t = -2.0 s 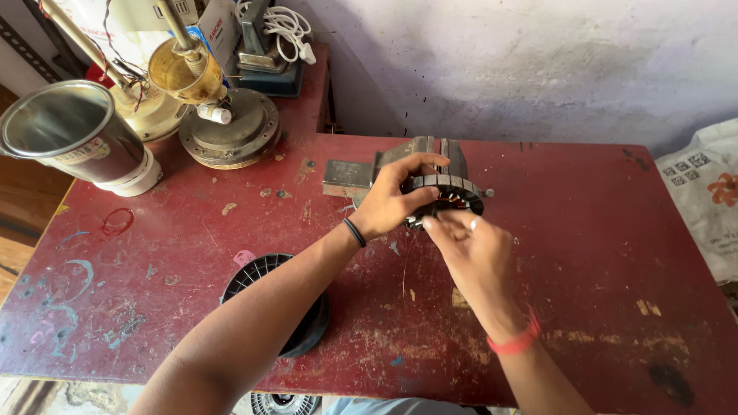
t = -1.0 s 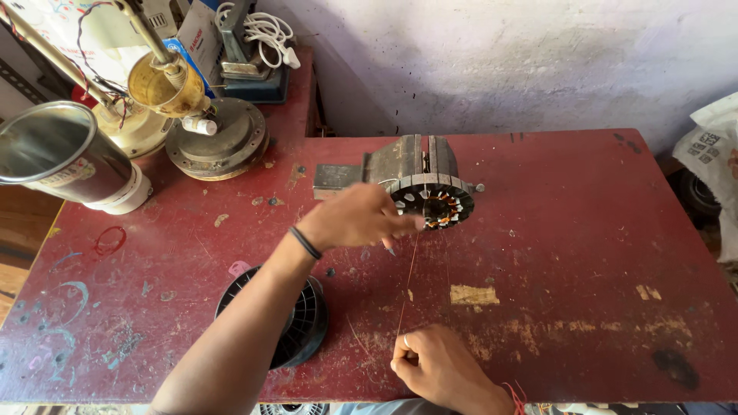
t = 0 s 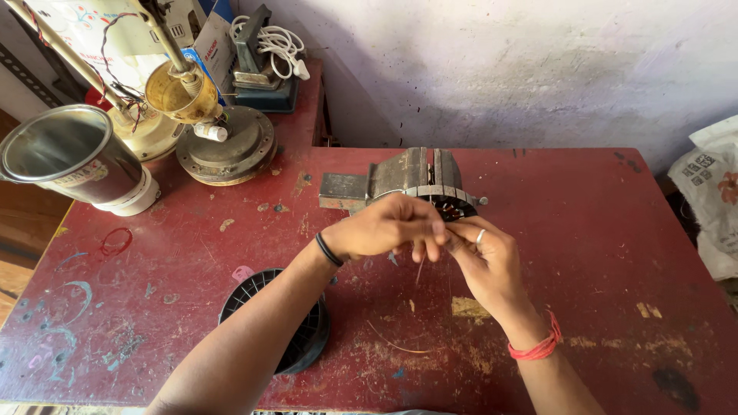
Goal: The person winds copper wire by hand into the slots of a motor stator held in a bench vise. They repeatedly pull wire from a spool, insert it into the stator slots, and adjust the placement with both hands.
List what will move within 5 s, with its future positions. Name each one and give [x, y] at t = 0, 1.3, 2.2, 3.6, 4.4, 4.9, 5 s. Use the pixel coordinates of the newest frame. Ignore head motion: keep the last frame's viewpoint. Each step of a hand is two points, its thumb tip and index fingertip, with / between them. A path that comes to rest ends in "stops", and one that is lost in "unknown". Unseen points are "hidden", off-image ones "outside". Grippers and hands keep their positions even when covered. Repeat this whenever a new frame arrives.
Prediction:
thin copper wire: [422, 261] [433, 197] [430, 198] [434, 210] [426, 305] [461, 310] [464, 313]
left hand: [438, 230]/[440, 245] [439, 195]/[418, 186] [444, 210]/[422, 194] [437, 217]/[425, 249] [444, 235]/[430, 264] [453, 237]/[441, 253] [455, 244]/[438, 261]
right hand: [446, 237]/[439, 229] [455, 201]/[457, 178] [453, 200]/[442, 186] [445, 217]/[444, 194] [447, 215]/[441, 197] stops

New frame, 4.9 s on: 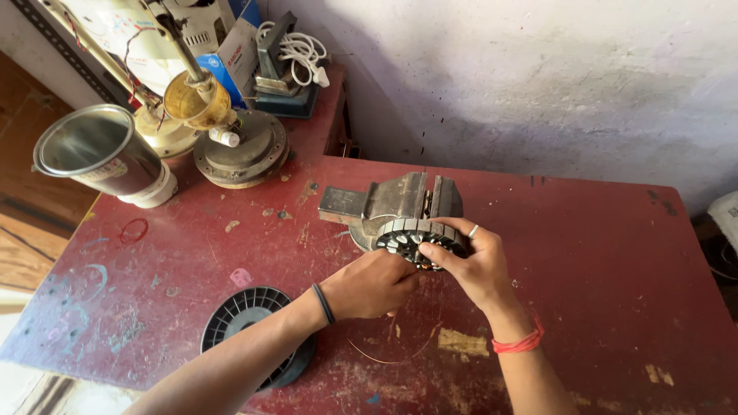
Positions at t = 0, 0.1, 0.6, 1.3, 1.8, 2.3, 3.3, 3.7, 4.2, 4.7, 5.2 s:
thin copper wire: [415, 352] [418, 355] [393, 312] [395, 349] [343, 352] [393, 308] [420, 301] [411, 289] [425, 252] [419, 241] [418, 238]
left hand: [422, 274]/[410, 287] [423, 282]/[405, 295] [382, 365]/[374, 383] outside/[346, 403] [368, 281]/[386, 284] [358, 383]/[373, 391] [410, 333]/[414, 329] [404, 317]/[404, 322] [421, 238]/[419, 249] [418, 228]/[406, 250] [415, 226]/[419, 251]
right hand: [425, 247]/[428, 227] [427, 244]/[429, 227] [428, 246]/[442, 225] [391, 317]/[386, 310] outside [412, 267]/[408, 242] [429, 279]/[430, 260] [417, 266]/[417, 258] [432, 255]/[445, 241] [430, 248]/[439, 214] [425, 246]/[430, 213]

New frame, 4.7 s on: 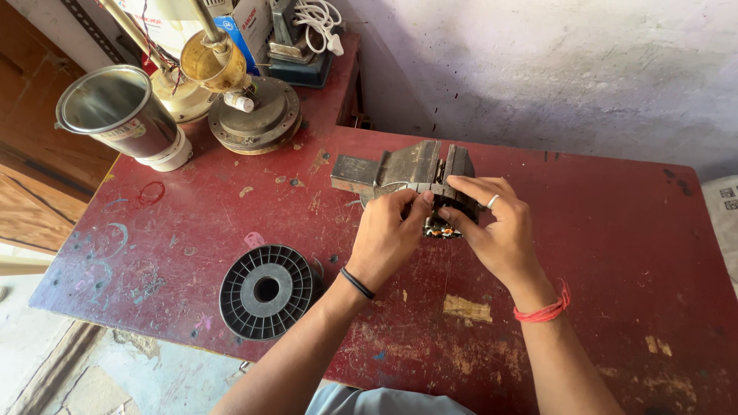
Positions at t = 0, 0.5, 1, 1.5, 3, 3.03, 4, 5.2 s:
thin copper wire: [431, 205] [430, 202] [430, 208] [429, 224] [424, 224] [422, 224] [406, 270] [414, 292]
left hand: [430, 192]/[418, 215] [427, 190]/[431, 216] [431, 206]/[431, 225] [431, 226]/[426, 243] [428, 226]/[429, 226] [427, 224]/[430, 227] [378, 344]/[377, 350] [439, 213]/[449, 183]
right hand: [442, 211]/[450, 176] [437, 209]/[441, 176] [434, 211]/[438, 185] [436, 218]/[436, 191] [441, 211]/[442, 192] [440, 212]/[441, 194] [438, 214]/[438, 198] [424, 235]/[422, 230]

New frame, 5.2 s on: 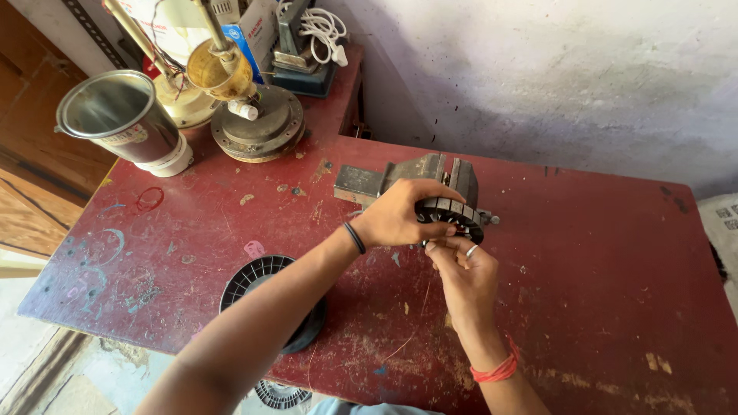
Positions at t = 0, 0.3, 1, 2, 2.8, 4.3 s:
thin copper wire: [422, 305] [420, 329] [416, 246] [405, 296] [421, 270] [421, 248]
left hand: [450, 228]/[459, 198] [445, 225]/[452, 199] [438, 224]/[447, 201] [435, 228]/[440, 208] [430, 222]/[431, 195] [404, 256]/[405, 273]
right hand: [432, 248]/[430, 243] [428, 279]/[422, 280] [419, 252]/[418, 248] [391, 333]/[394, 331] [411, 313]/[407, 315] [435, 244]/[435, 239]

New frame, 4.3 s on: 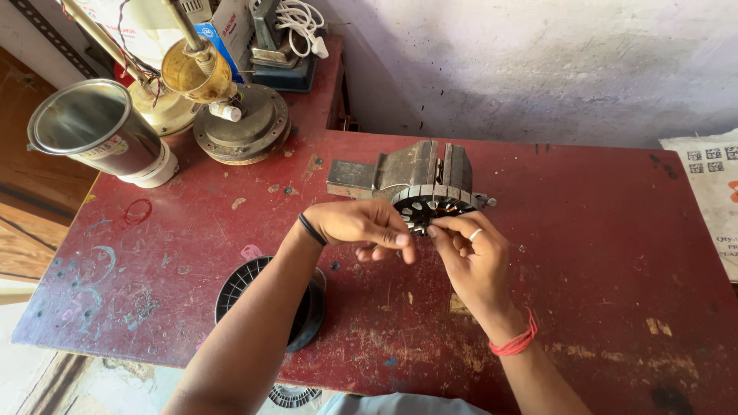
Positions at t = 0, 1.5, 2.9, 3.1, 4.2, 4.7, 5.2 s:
thin copper wire: [422, 234] [431, 212] [431, 214] [431, 217] [431, 240] [428, 250] [428, 253]
left hand: [406, 244]/[408, 261] [424, 211]/[422, 232] [424, 226]/[423, 245] [423, 233]/[422, 251] [420, 264]/[419, 278] [416, 278]/[418, 293] [427, 290]/[430, 305]
right hand: [435, 230]/[436, 225] [443, 216]/[449, 176] [442, 212]/[439, 188] [443, 214]/[438, 190] [444, 218]/[444, 195] [439, 222]/[439, 194] [439, 220]/[440, 194]

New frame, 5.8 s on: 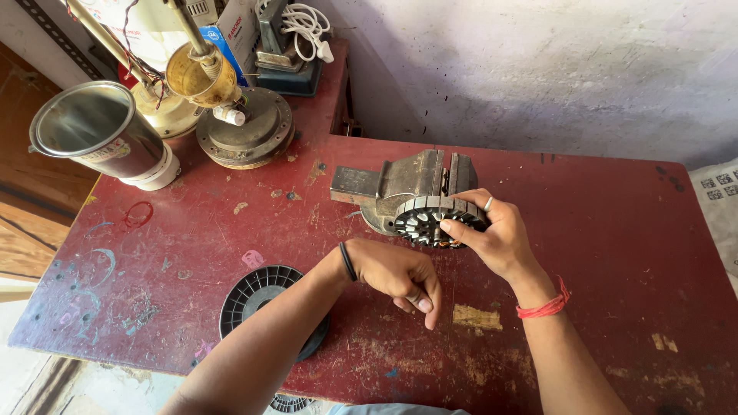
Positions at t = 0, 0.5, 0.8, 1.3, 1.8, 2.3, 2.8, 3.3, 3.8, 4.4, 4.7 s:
thin copper wire: [436, 265] [438, 240] [433, 257] [441, 262] [436, 275] [431, 265] [433, 248] [440, 234] [442, 215] [440, 221] [438, 224]
left hand: [432, 313]/[430, 329] [445, 260]/[438, 279] [446, 269]/[431, 289] [449, 321]/[429, 335] [437, 273]/[427, 288] [430, 274]/[415, 295] [434, 299]/[413, 318] [434, 244]/[431, 268] [436, 212]/[440, 241] [439, 233]/[438, 260] [440, 238]/[437, 265]
right hand: [444, 225]/[447, 207] [447, 224]/[449, 203] [446, 225]/[450, 207] [458, 232]/[462, 221] [440, 270]/[444, 270] [442, 317]/[431, 313] [439, 249]/[433, 234] [461, 239]/[463, 225] [458, 222]/[465, 204] [452, 219]/[456, 192] [450, 224]/[448, 197]

